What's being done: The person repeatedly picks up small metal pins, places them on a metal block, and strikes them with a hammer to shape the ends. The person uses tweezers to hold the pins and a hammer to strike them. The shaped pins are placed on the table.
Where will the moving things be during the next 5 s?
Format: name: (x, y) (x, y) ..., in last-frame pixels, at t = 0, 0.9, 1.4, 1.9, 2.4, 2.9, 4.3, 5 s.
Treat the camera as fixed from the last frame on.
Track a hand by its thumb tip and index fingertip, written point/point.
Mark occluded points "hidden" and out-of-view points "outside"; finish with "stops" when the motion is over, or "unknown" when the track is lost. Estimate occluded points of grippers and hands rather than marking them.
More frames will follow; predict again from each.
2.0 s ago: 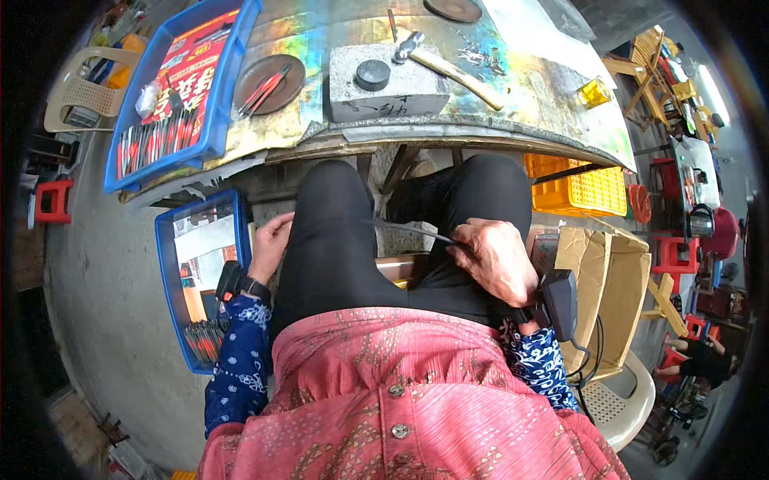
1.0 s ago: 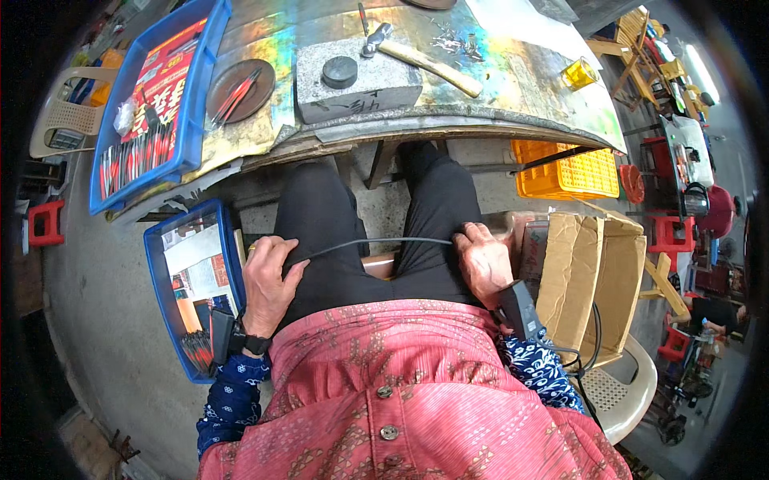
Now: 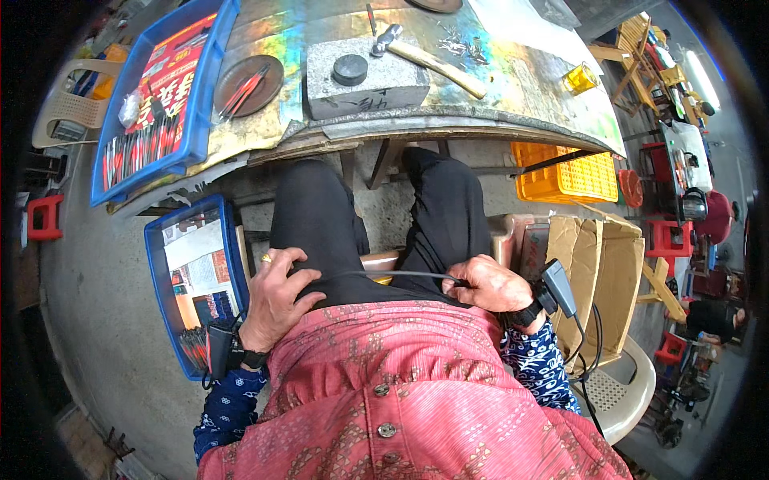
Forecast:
left hand: (320, 295)/(313, 272) (287, 314)/(283, 311) (276, 332)/(269, 331) (299, 323)/(292, 318) (314, 349)/(305, 343) (310, 322)/(303, 318) (127, 153)/(127, 150) (180, 134)/(174, 133)
right hand: (457, 293)/(450, 286) (416, 276)/(411, 266) (415, 276)/(408, 263) (421, 271)/(414, 261) (435, 289)/(427, 281) (439, 281)/(431, 274) (412, 235)/(404, 217) (395, 203)/(395, 185)

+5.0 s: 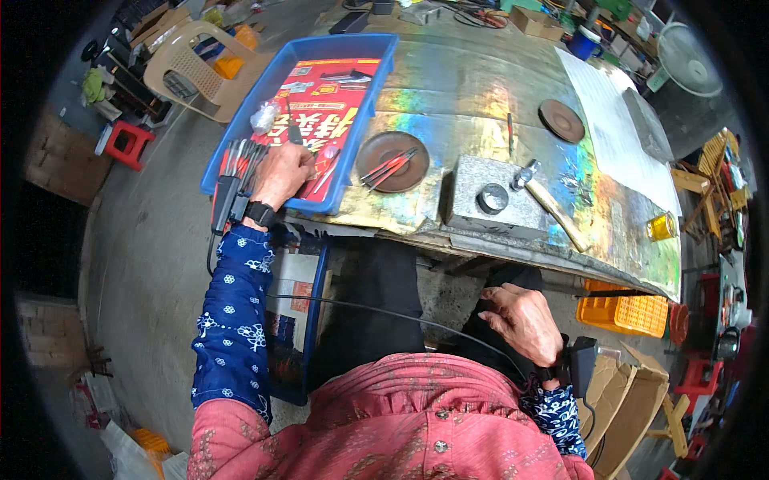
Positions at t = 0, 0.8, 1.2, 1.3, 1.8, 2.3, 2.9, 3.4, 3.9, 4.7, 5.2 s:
left hand: (310, 169)/(304, 164) (304, 172)/(299, 172) (314, 150)/(304, 156) (328, 136)/(328, 136) (272, 130)/(425, 95) unknown
right hand: (486, 318)/(491, 303) (488, 313)/(494, 298) (493, 311)/(497, 293) (498, 312)/(502, 295) (495, 308)/(499, 290) (476, 321)/(481, 301) (469, 325)/(476, 305) (469, 323)/(473, 301) (468, 322)/(472, 302) (471, 322)/(475, 304) (472, 322)/(479, 303)

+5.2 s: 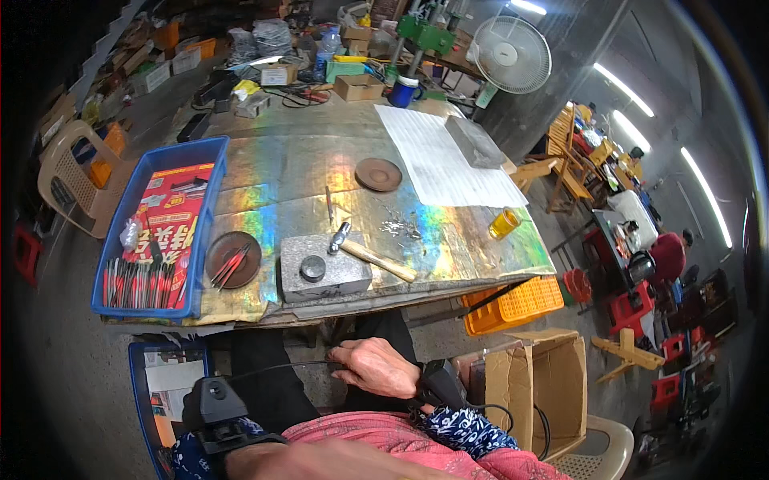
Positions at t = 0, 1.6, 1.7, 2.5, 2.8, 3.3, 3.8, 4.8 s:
right hand: (338, 375)/(338, 357) (270, 422)/(264, 357) (272, 425)/(266, 355) (225, 295)/(219, 273) (235, 296)/(230, 277) (306, 311)/(308, 301) (420, 253)/(422, 247) (401, 245)/(406, 241)

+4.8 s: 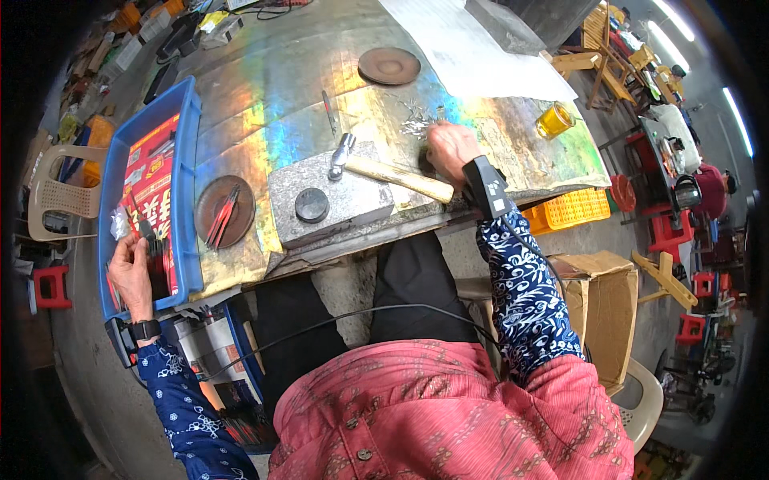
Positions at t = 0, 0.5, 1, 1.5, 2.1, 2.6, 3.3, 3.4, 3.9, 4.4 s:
red and black tweezers: hidden (152, 234) (238, 242) (247, 254) (246, 255) (248, 261) (259, 231) (252, 210) (268, 178) (275, 180)
small metal pin: hidden hidden (328, 249) (310, 272) (310, 270) (313, 270) (317, 246) hidden hidden hidden
left hand: (139, 239)/(135, 234) (175, 240)/(172, 227) (256, 250)/(259, 233) (261, 262)/(264, 245) (263, 264)/(266, 247) (267, 267)/(268, 251) (275, 236)/(277, 221) (273, 215)/(274, 203) (292, 188)/(290, 182) (300, 191)/(297, 184)
right hand: (430, 148)/(436, 143) (447, 147)/(447, 147) (355, 251)/(342, 246) (327, 270)/(316, 262) (327, 271)/(318, 263) (321, 267)/(319, 261) (326, 250)/(330, 243) (338, 242)/(344, 234) (355, 238)/(360, 231) unknown

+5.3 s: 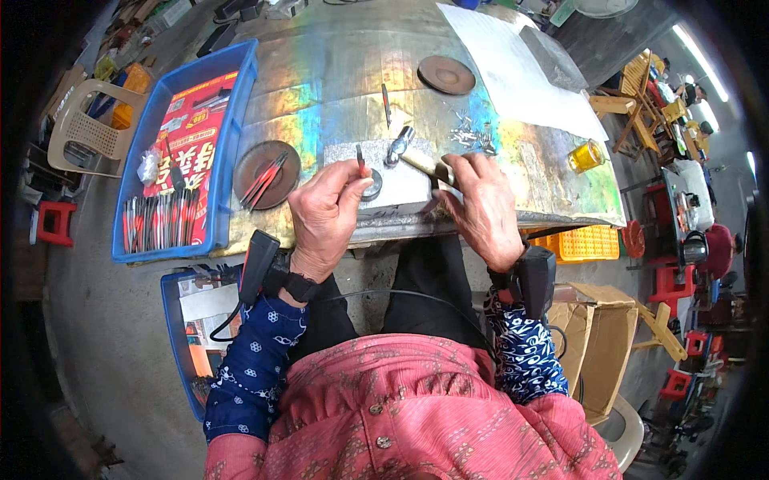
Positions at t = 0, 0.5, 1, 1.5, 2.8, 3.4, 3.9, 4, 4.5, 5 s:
ball-peen hammer with wooden handle: (435, 169) (447, 162) (458, 160) (510, 133) (450, 163) (426, 172) (423, 173) (423, 173) (426, 174) (429, 174)
red and black tweezers: (363, 172) (371, 169) (376, 167) (375, 168) (299, 141) (249, 180) (269, 175) (270, 174) (268, 183) (268, 183)
left hand: (366, 178)/(361, 171) (369, 179)/(365, 170) (370, 179)/(366, 167) (370, 179)/(367, 167) (318, 154)/(323, 149) (255, 195)/(250, 183) (262, 198)/(262, 196) (263, 196)/(263, 195) (209, 188)/(206, 184) (209, 199)/(204, 197)
right hand: (448, 193)/(448, 160) (465, 187)/(465, 165) (485, 204)/(490, 156) (497, 199)/(502, 138) (467, 192)/(469, 165) (454, 205)/(447, 173) (440, 209)/(442, 175) stops

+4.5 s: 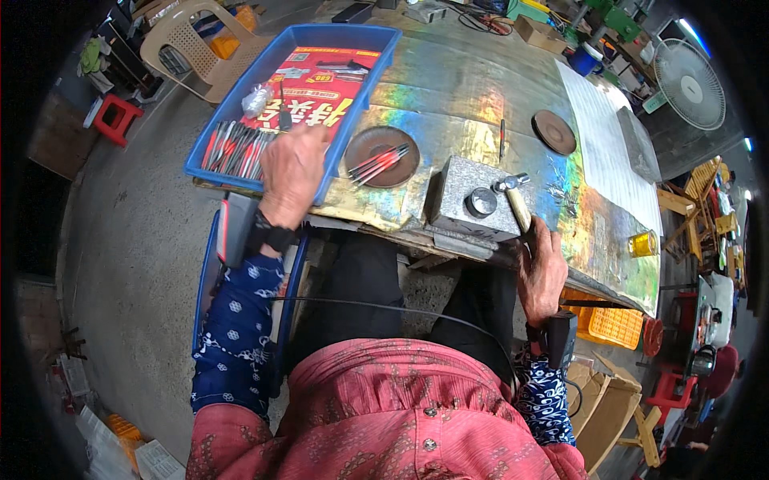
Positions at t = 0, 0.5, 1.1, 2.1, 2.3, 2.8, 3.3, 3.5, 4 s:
red and black tweezers: hidden hidden hidden (358, 148) (374, 154) (403, 164) (415, 170) (419, 173) (421, 181)
left hand: (324, 144)/(322, 139) (307, 156)/(303, 152) (304, 150)/(300, 144) (357, 168)/(360, 159) (373, 173)/(379, 163) (406, 183)/(406, 178) unknown
right hand: (523, 244)/(536, 216) (525, 245)/(538, 217) (523, 247)/(536, 217) (517, 245)/(535, 218) (523, 237)/(538, 221) (557, 225)/(564, 217) (546, 238)/(549, 233) (543, 238)/(546, 237) (541, 229)/(546, 226)

